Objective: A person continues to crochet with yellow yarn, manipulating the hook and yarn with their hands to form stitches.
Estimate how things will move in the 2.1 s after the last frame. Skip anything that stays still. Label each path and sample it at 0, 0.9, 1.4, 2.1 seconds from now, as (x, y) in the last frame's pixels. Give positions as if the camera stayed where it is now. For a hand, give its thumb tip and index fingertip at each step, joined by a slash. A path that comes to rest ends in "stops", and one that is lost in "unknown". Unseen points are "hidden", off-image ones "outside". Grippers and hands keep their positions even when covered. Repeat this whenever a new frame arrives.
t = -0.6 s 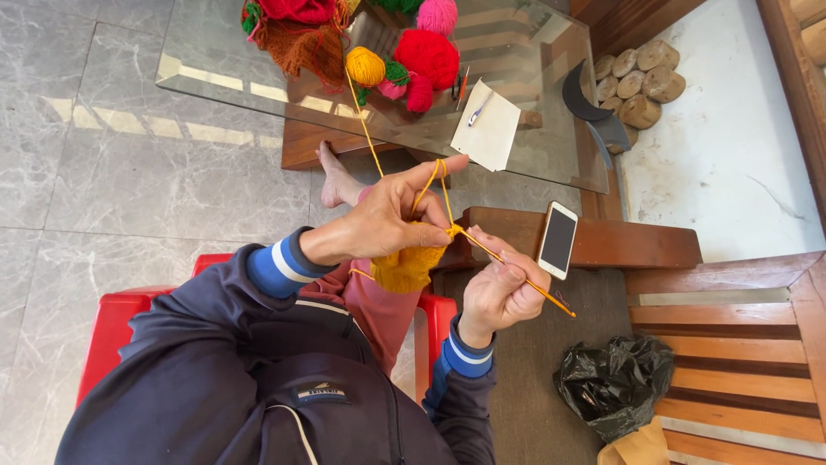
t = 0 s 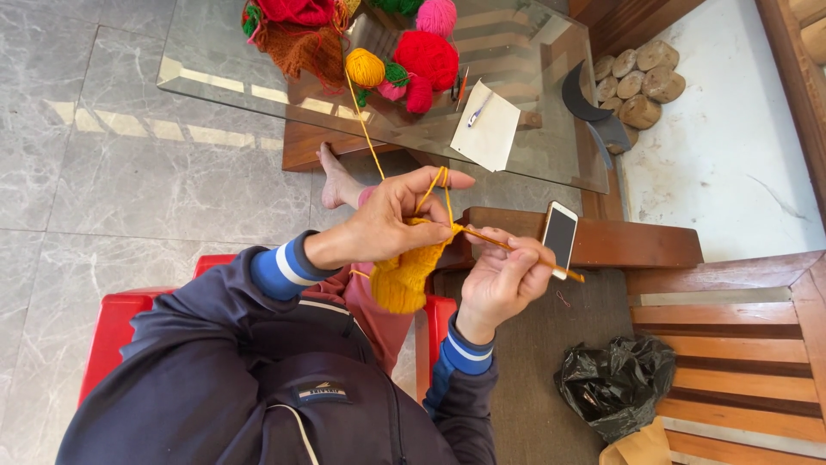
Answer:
orange crochet hook: (520, 253) (494, 257) (478, 253) (492, 240)
yellow crocheted piece: (405, 271) (432, 264) (436, 260) (424, 264)
left hand: (447, 239)/(469, 182) (464, 252)/(476, 179) (466, 244)/(463, 157) (464, 240)/(455, 169)
right hand: (537, 256)/(517, 249) (503, 262)/(489, 245) (467, 246)/(479, 234) (491, 237)/(475, 226)

